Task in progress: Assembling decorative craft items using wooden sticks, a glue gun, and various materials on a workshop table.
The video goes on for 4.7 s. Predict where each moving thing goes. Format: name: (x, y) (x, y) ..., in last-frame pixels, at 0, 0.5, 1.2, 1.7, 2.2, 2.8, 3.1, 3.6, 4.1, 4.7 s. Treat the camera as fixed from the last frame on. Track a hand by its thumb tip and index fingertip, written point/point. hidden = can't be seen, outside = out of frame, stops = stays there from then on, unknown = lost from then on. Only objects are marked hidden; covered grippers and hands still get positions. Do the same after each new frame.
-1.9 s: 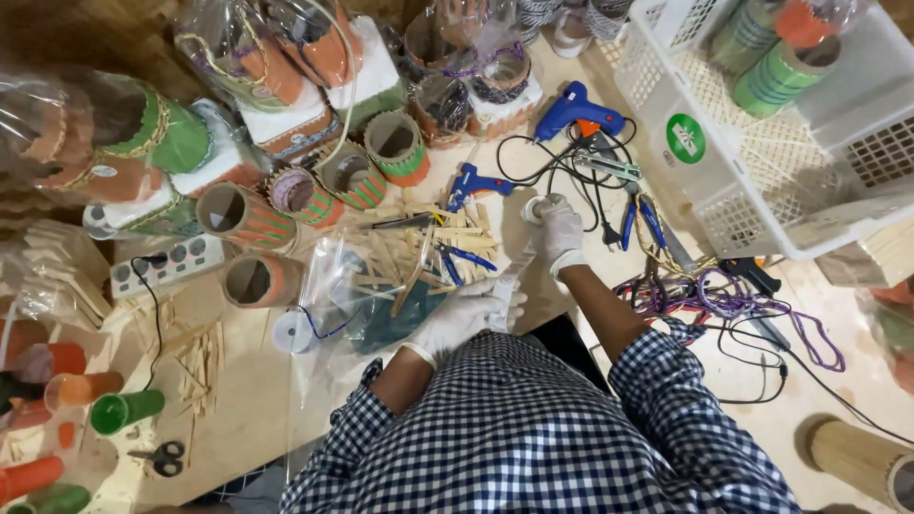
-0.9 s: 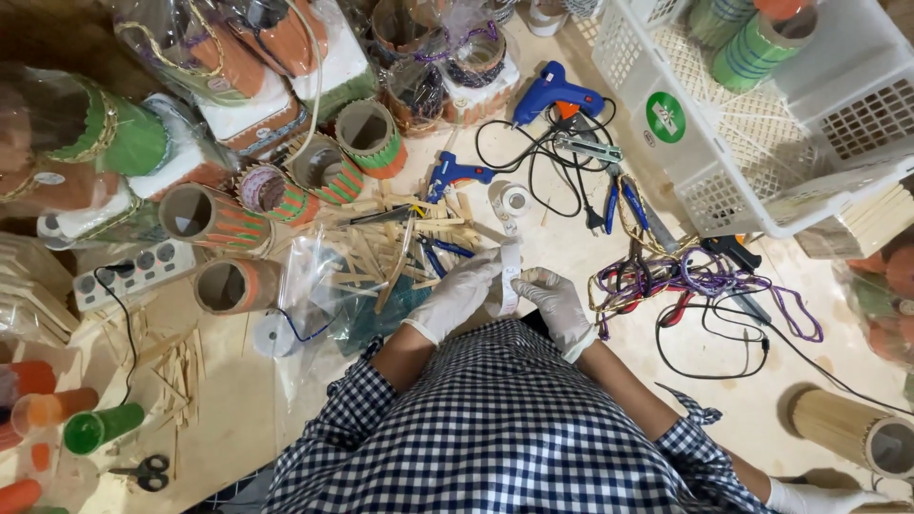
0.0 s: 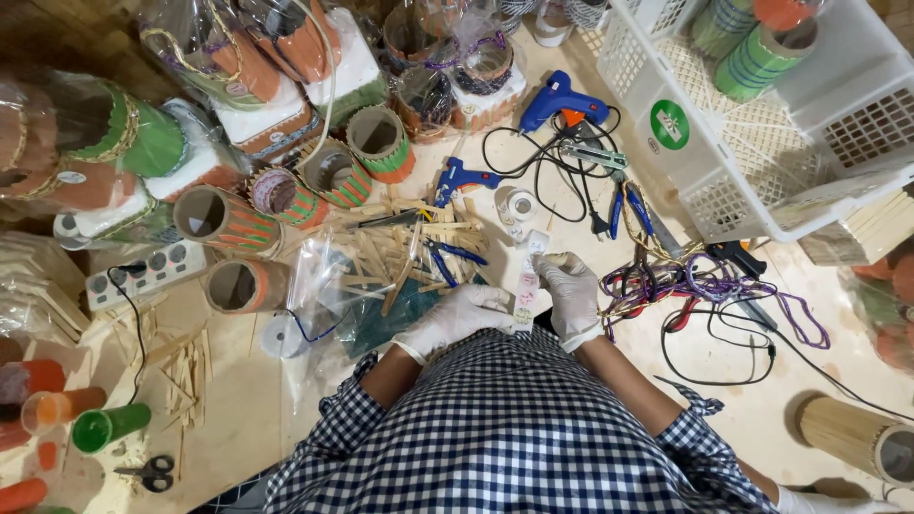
small round sticker: hidden hidden hidden hidden hidden (546, 281) (570, 271) (536, 281) (514, 270) (526, 286)
left hand: (525, 329)/(515, 303) (530, 313)/(524, 297) (516, 305)/(515, 298) (526, 301)/(518, 287) (526, 296)/(523, 290) (521, 304)/(516, 295) (508, 291)/(505, 271) (542, 282)/(532, 274) (506, 272)/(497, 265) (514, 286)/(506, 277)
right hand: (533, 259)/(542, 262) (544, 256)/(558, 249) (524, 287)/(543, 272) (529, 298)/(535, 289) (529, 295)/(540, 296) (545, 278)/(548, 280) (575, 271)/(579, 281) (541, 310)/(539, 306) (546, 289)/(550, 284) (525, 291)/(535, 286)

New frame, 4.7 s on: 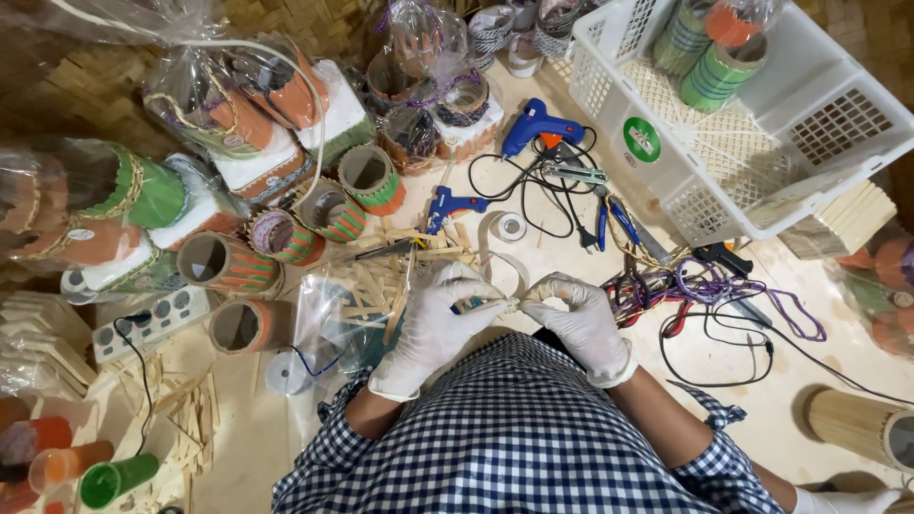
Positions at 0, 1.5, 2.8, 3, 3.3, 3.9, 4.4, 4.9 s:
left hand: (504, 303)/(495, 295) (512, 214)/(507, 218) (492, 203)/(487, 214) (492, 203)/(486, 213) (492, 200)/(487, 212) (491, 202)/(486, 211) stops
right hand: (516, 308)/(526, 302) (719, 58)/(718, 70) (724, 33)/(721, 41) (726, 30)/(724, 42) (726, 31)/(728, 45) (726, 30)/(739, 51) (710, 36)/(768, 39) (717, 35)/(754, 38)

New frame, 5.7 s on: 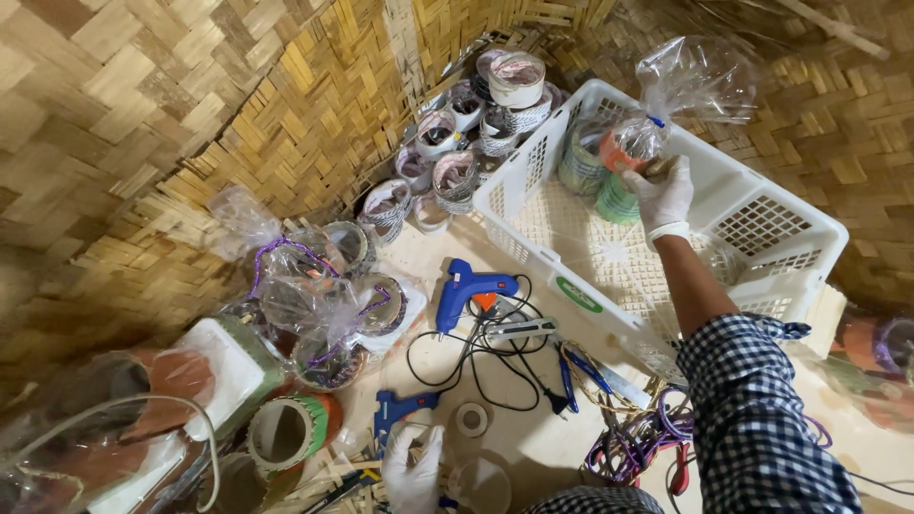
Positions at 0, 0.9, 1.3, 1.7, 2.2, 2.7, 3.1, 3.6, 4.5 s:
white roll of sticker labels: (471, 420) (471, 420) (471, 420) (471, 420) (464, 421) (456, 459) (474, 448) outside outside
left hand: (439, 429)/(435, 437) (393, 457)/(390, 459) outside outside outside outside outside outside outside
right hand: (642, 164)/(663, 175) (643, 180)/(640, 177) (517, 398)/(513, 392) (469, 511)/(473, 469) (511, 430)/(516, 426) (469, 462)/(450, 398) (494, 420)/(475, 380) outside outside

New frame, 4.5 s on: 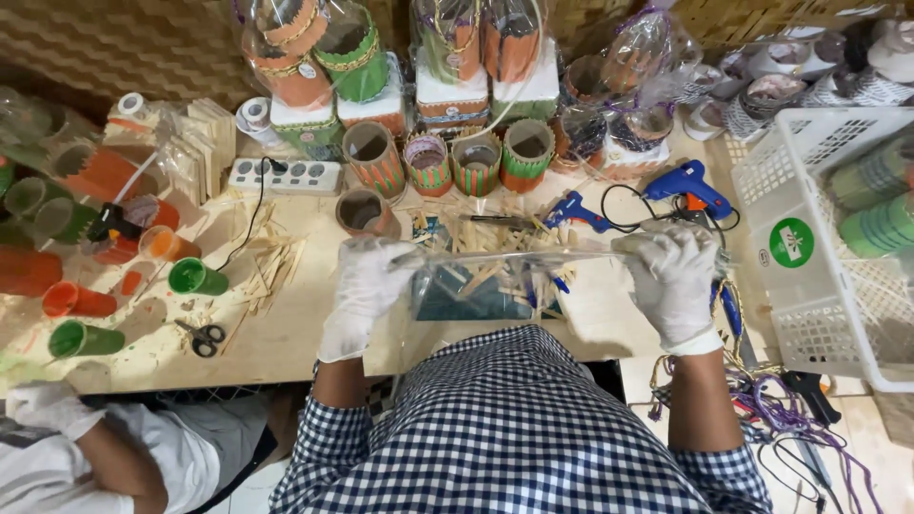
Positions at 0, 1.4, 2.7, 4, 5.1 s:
clear plastic bag: (517, 278) (569, 278) (548, 275) (542, 235) (555, 259)
left hand: (424, 264)/(416, 246) (535, 266)/(519, 217) (561, 234)/(557, 232) (615, 290)/(617, 258) (506, 275)/(505, 258)
right hand: (622, 260)/(623, 255) (617, 286)/(624, 295) (576, 252)/(584, 257) (569, 280)/(562, 245) (604, 320)/(632, 322)

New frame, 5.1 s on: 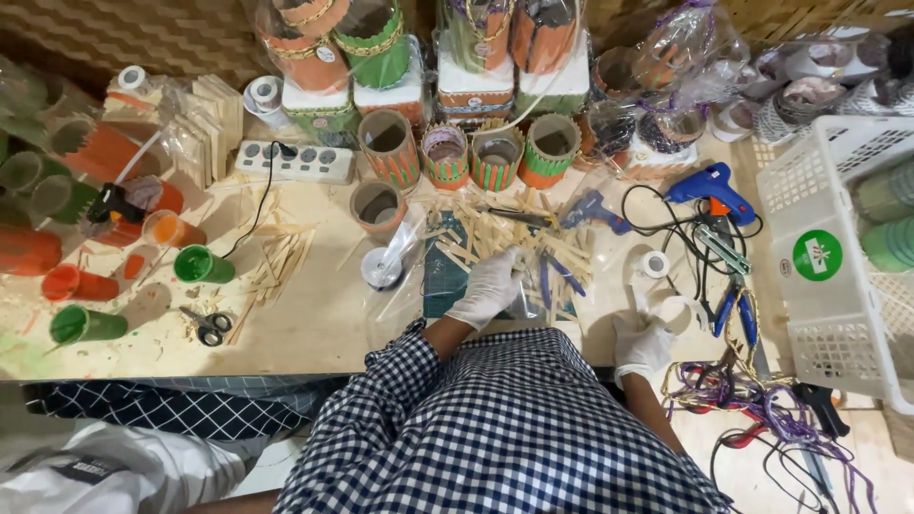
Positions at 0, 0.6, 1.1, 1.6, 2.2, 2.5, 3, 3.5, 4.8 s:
clear plastic bag: (571, 257) (575, 255) (560, 255) (532, 242) (544, 261) (547, 265) (549, 258) (554, 217) (659, 280)
left hand: (522, 272)/(520, 255) (605, 327)/(599, 286) (558, 258)/(553, 234) (528, 227)/(519, 215) (526, 277)/(508, 287) (513, 252)/(497, 273) (532, 264)/(528, 257) (497, 128)/(499, 128) (648, 269)/(661, 251)
right hand: (616, 320)/(643, 323) (595, 287)/(603, 282) (578, 281)/(615, 244) (558, 274)/(569, 268) (553, 261)/(569, 228) (596, 253)/(604, 256) (537, 290)/(536, 249) (634, 266)/(617, 260) (557, 257)/(576, 224)

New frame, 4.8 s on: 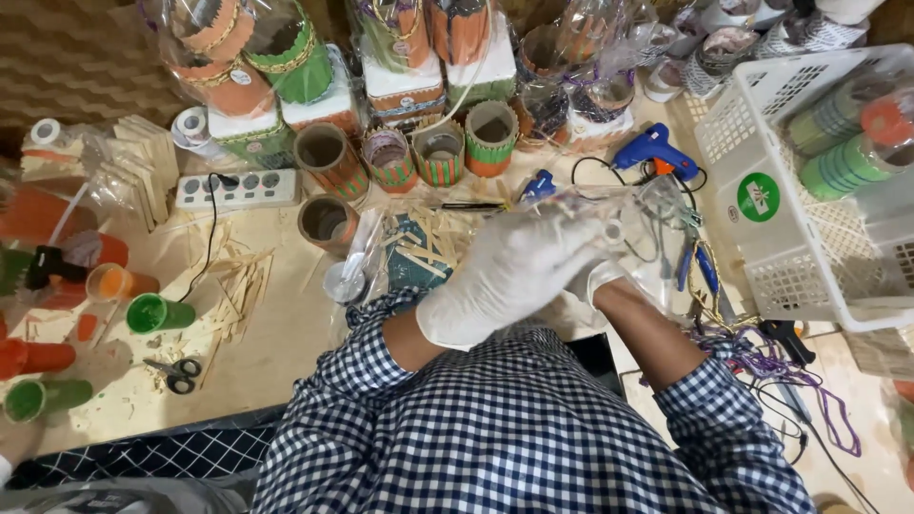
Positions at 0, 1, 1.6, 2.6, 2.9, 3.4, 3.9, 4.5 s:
clear plastic bag: (614, 250) (504, 252) (465, 239) (599, 203) (619, 226) (583, 244) (585, 241) (603, 237)
green and orange stick-covered pencil holder: (490, 138) (490, 138) (496, 148) (647, 220) (604, 223) (572, 221) (610, 202) (618, 200)
left hand: (594, 243)/(602, 224) (483, 230)/(479, 227) (464, 235)/(461, 233) (620, 130)/(608, 125) (636, 166)/(629, 168) (613, 343)/(630, 307) (528, 343)/(534, 279) (550, 304)/(556, 294)
right hand: (519, 242)/(532, 206) (571, 215)/(561, 222) (510, 170)/(508, 161) (653, 267)/(688, 257) (570, 251)/(595, 239) (573, 236)/(590, 241) (599, 221)/(615, 220) (599, 228)/(616, 232)

